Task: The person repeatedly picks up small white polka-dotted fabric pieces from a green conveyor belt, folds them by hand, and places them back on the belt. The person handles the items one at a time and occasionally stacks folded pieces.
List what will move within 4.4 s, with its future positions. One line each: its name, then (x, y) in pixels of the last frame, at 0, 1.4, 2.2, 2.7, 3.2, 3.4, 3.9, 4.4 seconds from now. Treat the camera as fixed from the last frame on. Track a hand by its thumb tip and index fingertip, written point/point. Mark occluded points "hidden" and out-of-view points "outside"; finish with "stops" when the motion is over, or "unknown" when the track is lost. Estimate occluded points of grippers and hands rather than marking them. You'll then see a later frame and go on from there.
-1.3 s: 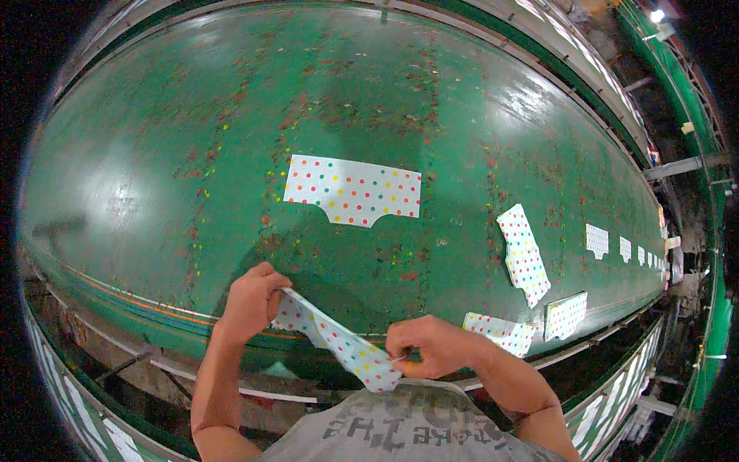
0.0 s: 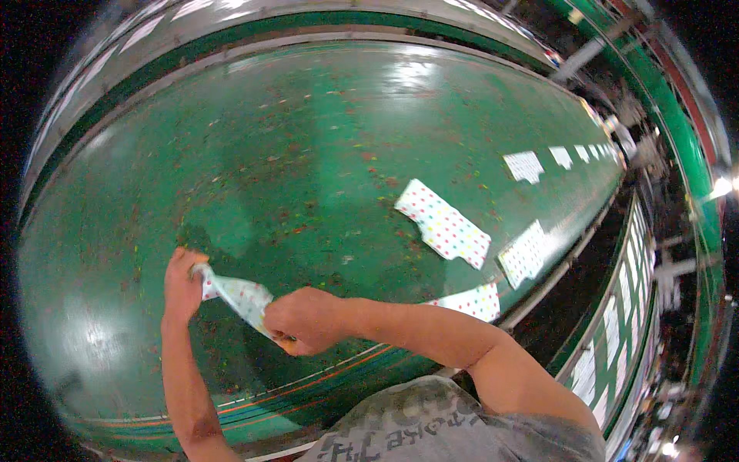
white polka-dot fabric piece: (240, 298) (447, 318) (448, 317) hidden hidden hidden hidden hidden
stack of white polka-dot fabric pieces: (471, 304) (471, 304) (471, 304) (456, 325) (583, 308) (606, 292) (599, 252) (561, 219)
stack of white polka-dot fabric pieces: (442, 225) (442, 225) (442, 225) (430, 225) (427, 227) (451, 230) (549, 254) (554, 247)
left hand: (197, 272)/(202, 257) (393, 322)/(390, 320) (398, 310)/(383, 292) (392, 200)/(374, 188) (391, 196)/(384, 195) (406, 202)/(395, 194) (504, 230)/(488, 217) (512, 246)/(500, 233)
right hand: (290, 340)/(289, 330) (488, 289)/(480, 285) (479, 295)/(479, 280) (487, 320)/(485, 309) (590, 306)/(591, 301) (613, 287)/(612, 279) (605, 242)/(604, 236) (585, 218)/(583, 211)

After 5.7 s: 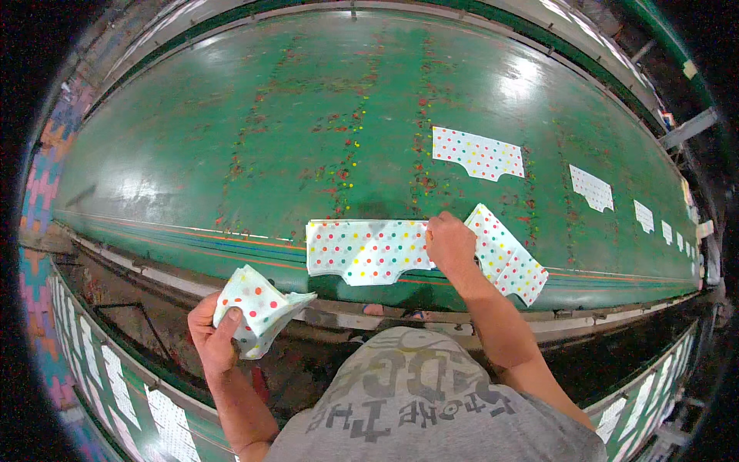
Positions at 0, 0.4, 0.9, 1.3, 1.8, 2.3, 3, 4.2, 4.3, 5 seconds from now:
stack of white polka-dot fabric pieces: (257, 308) (234, 272) (254, 258) (283, 297) (330, 314) (314, 287) (366, 252) (385, 243) stops
white polka-dot fabric piece: (372, 249) (343, 277) (446, 259) (449, 256) (494, 249) (501, 254) (510, 255) hidden hidden hidden
left hand: (239, 314)/(236, 296) (210, 270)/(209, 253) (219, 245)/(220, 229) (232, 278)/(231, 263) (266, 294)/(264, 279) (271, 278)/(266, 263) (309, 251)/(310, 241) (337, 240)/(324, 209) (363, 238)/(350, 206) (402, 234)/(378, 209)
right hand: (429, 233)/(432, 231) (374, 298)/(378, 287) (502, 268)/(506, 267) (493, 255)/(491, 249) (528, 279)/(532, 267) (548, 278)/(554, 266) (417, 249)/(413, 248) (477, 243)/(476, 231) (494, 236)/(492, 225) (510, 151)/(510, 149)

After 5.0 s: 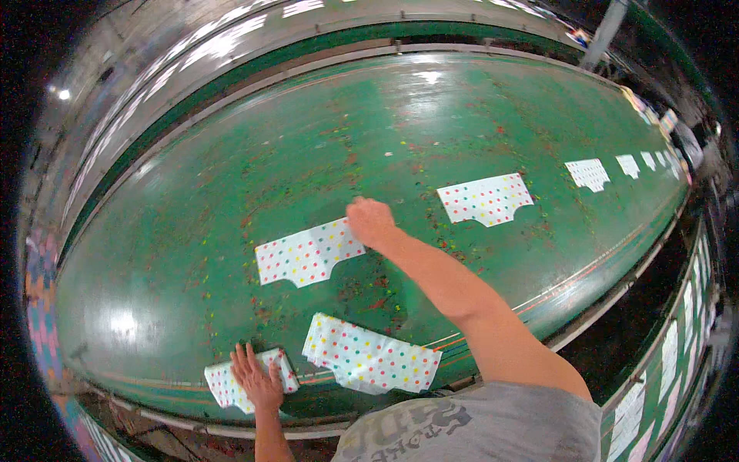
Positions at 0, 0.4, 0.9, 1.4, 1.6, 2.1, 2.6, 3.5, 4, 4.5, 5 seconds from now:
white polka-dot fabric piece: (309, 252) (306, 253) (292, 376) (407, 353) (452, 328) (501, 244) (480, 207) (485, 232) (410, 336) (372, 352) hidden
left hand: (272, 362)/(247, 346) (271, 363)/(244, 345) (280, 353)/(271, 333) (343, 345)/(344, 336) (382, 326)/(381, 316) (446, 248)/(443, 244) (428, 204)/(426, 200) (436, 198)/(436, 192) (349, 330)/(351, 321) (313, 320)/(306, 310) (324, 335)/(307, 332)
right hand: (356, 222)/(357, 218) (348, 237)/(350, 232) (324, 412)/(325, 402) (490, 349)/(493, 346) (528, 308)/(531, 304) (542, 215)/(541, 211) (516, 178)/(511, 177) (526, 251)/(528, 242) (490, 350)/(481, 344) (436, 349)/(433, 344) (466, 393)/(461, 385)

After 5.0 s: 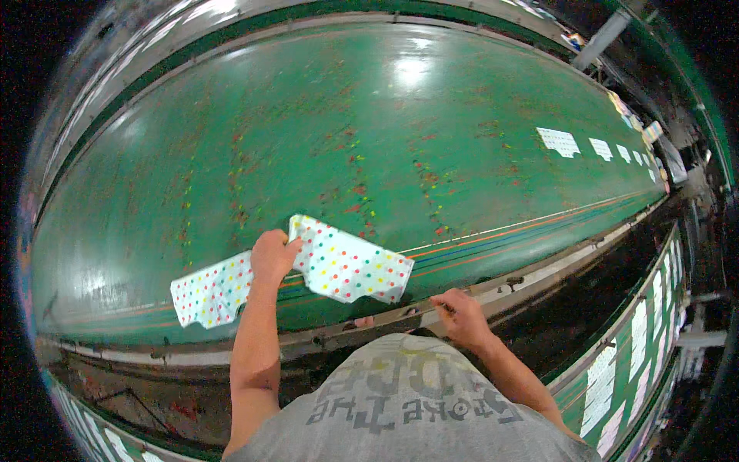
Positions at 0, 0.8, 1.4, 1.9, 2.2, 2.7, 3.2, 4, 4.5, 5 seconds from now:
stack of white polka-dot fabric pieces: (349, 263) (531, 280) (616, 310) (615, 276) (602, 232) (591, 215) (592, 212) (584, 164) (558, 146) (562, 145)
left hand: (298, 246)/(282, 245) (486, 255)/(485, 249) (615, 308)/(615, 301) (631, 271)/(632, 270) (613, 212)/(612, 211) (579, 209)/(577, 204) (579, 213)/(574, 207) (561, 162)/(557, 159) (537, 140)/(533, 133) (534, 139)/(532, 128)
right hand: (439, 309)/(434, 300) (540, 313)/(540, 303) (579, 350)/(595, 333) (607, 302)/(607, 285) (601, 273)/(596, 266) (612, 211)/(611, 207) (598, 205)/(594, 202) (590, 163)/(585, 157) (566, 140)/(562, 136) (573, 151)/(572, 147)

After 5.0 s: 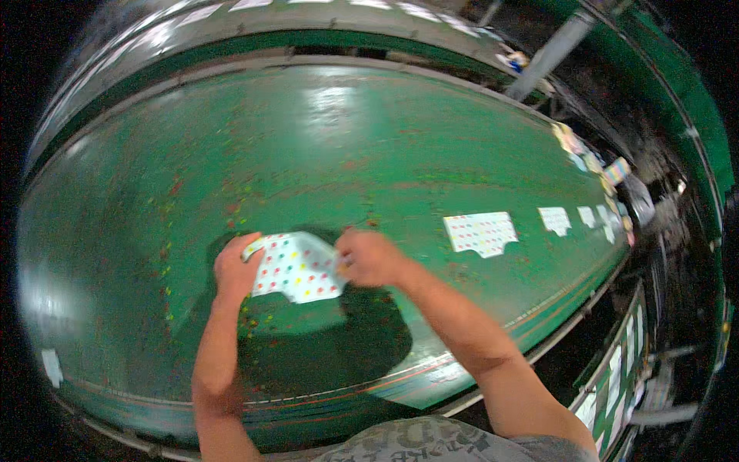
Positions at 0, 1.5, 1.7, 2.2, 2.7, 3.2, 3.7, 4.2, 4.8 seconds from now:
stack of white polka-dot fabric pieces: (297, 267) (467, 236) (464, 237) (467, 240) (507, 306) (537, 310) (569, 311) (578, 282) (566, 254)
left hand: (258, 255)/(255, 233) (433, 229)/(430, 221) (428, 229)/(424, 215) (441, 230)/(439, 212) (466, 279)/(470, 270) (524, 292)/(523, 288) (565, 301)/(562, 299) (563, 274)/(560, 269) (552, 251)/(549, 249)
right hand: (341, 271)/(344, 261) (497, 221)/(493, 216) (494, 223)/(491, 215) (496, 271)/(495, 262) (536, 323)/(537, 321) (553, 323)/(549, 311) (576, 313)/(573, 310) (595, 283)/(591, 280) (577, 247)/(575, 245)

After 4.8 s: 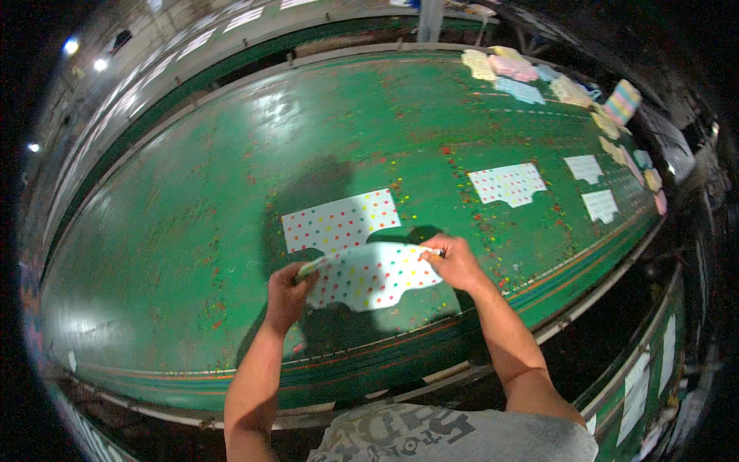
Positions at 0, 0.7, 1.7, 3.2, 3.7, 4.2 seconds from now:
stack of white polka-dot fabric pieces: (371, 275) (341, 232) (348, 333) (540, 307) (557, 256) (535, 211)
left hand: (312, 277)/(312, 272) (293, 231)/(289, 226) (294, 299)/(293, 289) (511, 283)/(509, 282) (533, 245)/(532, 240) (507, 212)/(502, 211)
right hand: (422, 256)/(420, 252) (382, 205)/(385, 199) (408, 353)/(406, 339) (566, 314)/(562, 311) (582, 252)/(575, 250) (556, 198)/(552, 195)

